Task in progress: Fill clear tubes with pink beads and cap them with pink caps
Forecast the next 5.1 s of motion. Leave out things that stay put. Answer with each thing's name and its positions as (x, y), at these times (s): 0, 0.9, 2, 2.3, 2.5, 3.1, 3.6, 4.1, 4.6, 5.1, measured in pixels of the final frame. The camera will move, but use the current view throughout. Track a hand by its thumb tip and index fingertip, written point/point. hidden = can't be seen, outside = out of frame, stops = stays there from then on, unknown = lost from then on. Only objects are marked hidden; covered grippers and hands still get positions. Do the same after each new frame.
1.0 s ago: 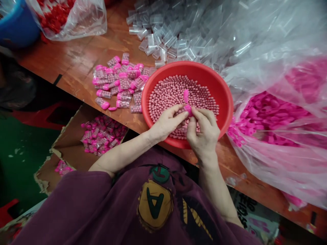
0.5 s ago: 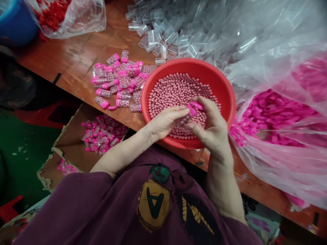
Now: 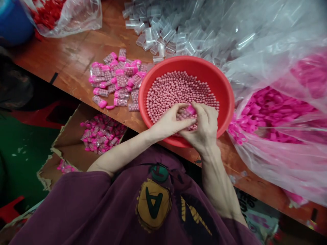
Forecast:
clear plastic tube: hidden (172, 119) (194, 110) (198, 109) (206, 117) (206, 114) (192, 114) (190, 112) (183, 113) (189, 129)
pink flip cap: hidden hidden hidden hidden hidden (245, 118) (257, 106) (196, 106) (188, 108) (196, 128)
left hand: (202, 118)/(193, 110) (145, 71)/(144, 60) (187, 116)/(190, 114) (189, 116)/(193, 118) (196, 122)/(200, 122) (211, 122)/(205, 115) (192, 119)/(198, 111) (198, 110)/(196, 113) (193, 108)/(190, 110) (199, 127)/(192, 128)
right hand: (180, 121)/(190, 100) (192, 107)/(192, 100) (233, 134)/(227, 130) (237, 139)/(230, 136) (237, 131)/(230, 129) (235, 114)/(240, 117) (242, 111)/(261, 98) (198, 110)/(196, 103) (195, 114)/(188, 106) (203, 92)/(176, 91)

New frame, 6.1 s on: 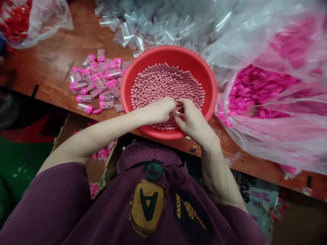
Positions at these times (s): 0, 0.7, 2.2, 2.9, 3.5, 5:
clear plastic tube: (178, 111) (197, 108) (172, 109) (175, 107) (174, 105) (169, 106)
pink flip cap: hidden (219, 106) (179, 101) (180, 98) (179, 98) (172, 100)
left hand: (169, 112)/(172, 113) (192, 116)/(197, 108) (171, 101)/(178, 104) (175, 104)/(181, 103) (173, 104)/(178, 102) (177, 102)/(176, 103)
right hand: (174, 115)/(172, 102) (214, 112)/(216, 113) (186, 106)/(184, 99) (187, 103)/(184, 97) (184, 101)/(181, 96) (176, 106)/(171, 104)

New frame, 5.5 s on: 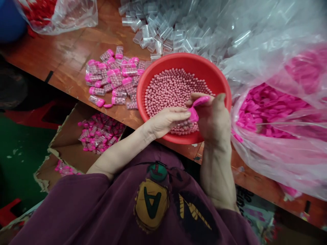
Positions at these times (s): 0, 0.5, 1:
pink flip cap: (194, 112) (195, 109) (186, 110)
left hand: (195, 112)/(194, 115) (195, 105)/(193, 114) (188, 114)/(191, 108)
right hand: (211, 99)/(186, 98) (178, 117)/(188, 103) (175, 119)/(183, 104)

